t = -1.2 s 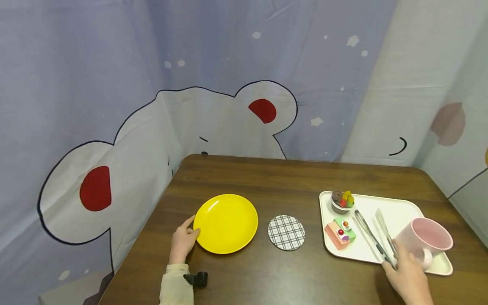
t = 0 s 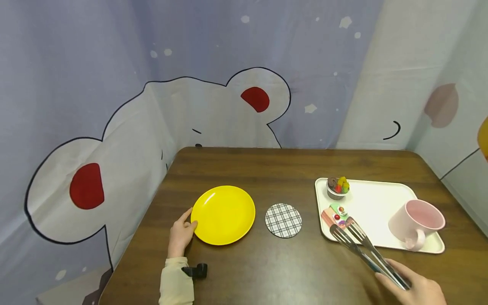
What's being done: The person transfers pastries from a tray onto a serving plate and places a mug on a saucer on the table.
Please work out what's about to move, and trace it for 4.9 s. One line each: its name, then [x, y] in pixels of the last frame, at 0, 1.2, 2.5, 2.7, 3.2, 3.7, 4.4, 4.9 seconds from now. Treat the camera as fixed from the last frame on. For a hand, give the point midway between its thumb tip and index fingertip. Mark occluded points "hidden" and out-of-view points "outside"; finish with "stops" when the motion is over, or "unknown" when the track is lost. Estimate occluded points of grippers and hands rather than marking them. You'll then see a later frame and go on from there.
metal tongs: [371, 253] [362, 247] [363, 245] [361, 244] [341, 238] [308, 233] [276, 230] [256, 232]
pink cake slice: [332, 219] [332, 219] [332, 211] [331, 210] [310, 205] [278, 203] [246, 207] [228, 215]
right hand: [374, 265] [367, 260] [369, 260] [366, 258] [345, 248] [314, 241] [281, 237] [264, 239]

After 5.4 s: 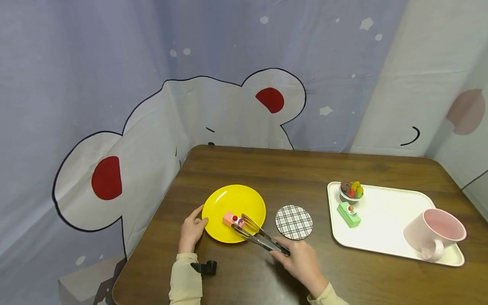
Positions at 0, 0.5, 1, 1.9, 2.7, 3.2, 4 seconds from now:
metal tongs: [261, 237] [271, 237] [301, 235] [375, 243] [372, 247] [372, 247] [339, 236]
green cake slice: [349, 214] [349, 214] [349, 214] [349, 214] [349, 213] [347, 209] [312, 199]
right hand: [268, 244] [277, 243] [306, 242] [374, 255] [375, 260] [374, 258] [344, 246]

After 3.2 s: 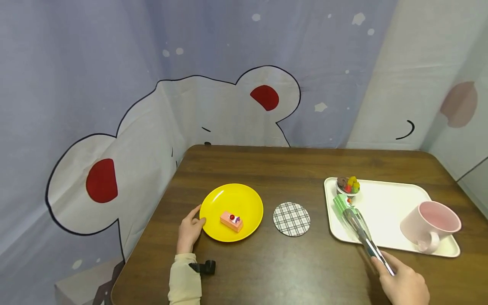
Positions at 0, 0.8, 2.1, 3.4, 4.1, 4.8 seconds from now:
metal tongs: [369, 241] [337, 232] [275, 229] [319, 222] [360, 226] [363, 219]
green cake slice: [344, 205] [308, 196] [245, 207] [242, 213] stops
right hand: [372, 252] [341, 242] [280, 234] [321, 232] [358, 235] [363, 221]

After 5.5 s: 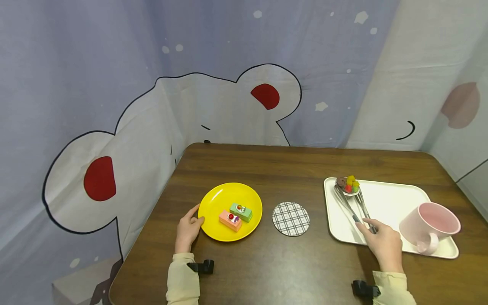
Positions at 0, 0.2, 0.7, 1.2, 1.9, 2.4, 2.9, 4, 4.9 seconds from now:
metal tongs: [361, 217] [360, 217] [347, 215] [325, 212] [289, 215] [274, 215] [266, 218] [267, 217] [294, 224]
chocolate fruit cupcake: [348, 186] [347, 186] [333, 183] [307, 180] [269, 189] [254, 192] [244, 197] [240, 196] [240, 196]
right hand: [356, 220] [355, 220] [343, 218] [320, 215] [287, 220] [275, 220] [267, 222] [268, 219] [295, 226]

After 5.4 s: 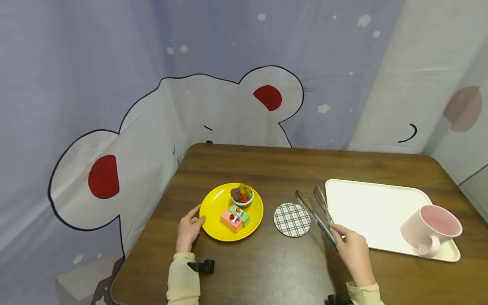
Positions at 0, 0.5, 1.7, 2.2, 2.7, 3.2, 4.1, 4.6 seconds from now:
metal tongs: [324, 219] [348, 226] [373, 233] [374, 241] stops
right hand: [325, 224] [348, 229] [372, 239] [377, 240] [421, 238] [432, 240] [414, 245] [412, 241]

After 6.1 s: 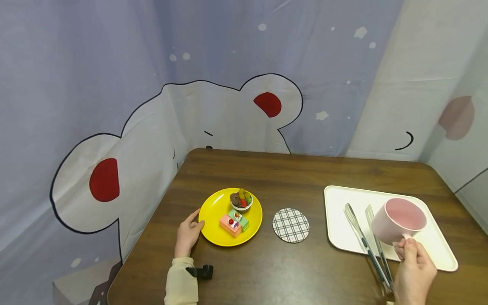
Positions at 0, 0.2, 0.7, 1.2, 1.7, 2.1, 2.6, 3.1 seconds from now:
pink mug: [398, 221] [383, 217] [357, 211] [326, 212] [305, 211] [297, 211] stops
right hand: [399, 238] [385, 236] [362, 232] [332, 230] [314, 226] [308, 223] [303, 221] unknown

